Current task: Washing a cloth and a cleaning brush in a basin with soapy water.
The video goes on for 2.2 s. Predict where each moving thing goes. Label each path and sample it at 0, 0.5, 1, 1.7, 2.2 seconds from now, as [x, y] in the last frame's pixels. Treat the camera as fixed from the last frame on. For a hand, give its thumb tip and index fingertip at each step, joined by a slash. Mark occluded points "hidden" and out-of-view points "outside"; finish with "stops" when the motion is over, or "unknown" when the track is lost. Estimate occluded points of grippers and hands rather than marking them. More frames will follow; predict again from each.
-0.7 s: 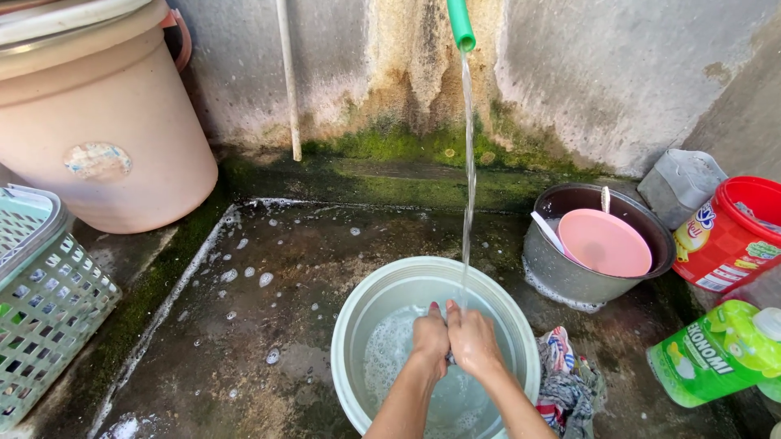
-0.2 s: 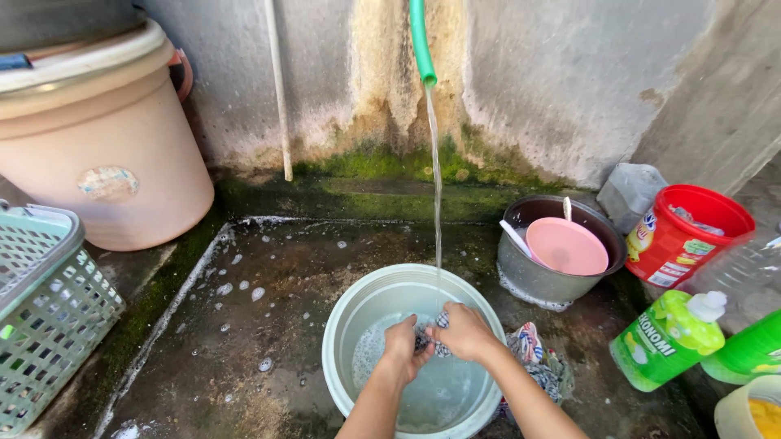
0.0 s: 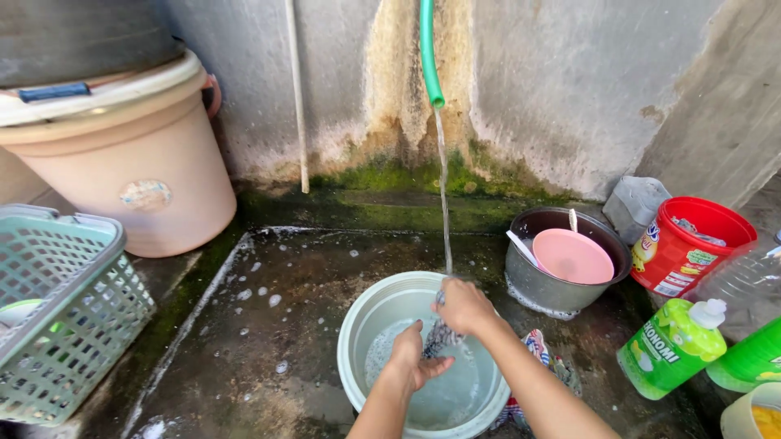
gray checkered cloth: [442, 332] [445, 299] [459, 299] [452, 326] [452, 319]
left hand: [417, 323]/[420, 330] [419, 309]/[460, 320] [426, 315]/[443, 328] [435, 299]/[451, 304] [437, 289]/[464, 310]
right hand: [430, 309]/[443, 297] [439, 272]/[451, 267] [456, 268]/[467, 263] [452, 332]/[440, 330] [465, 286]/[463, 261]

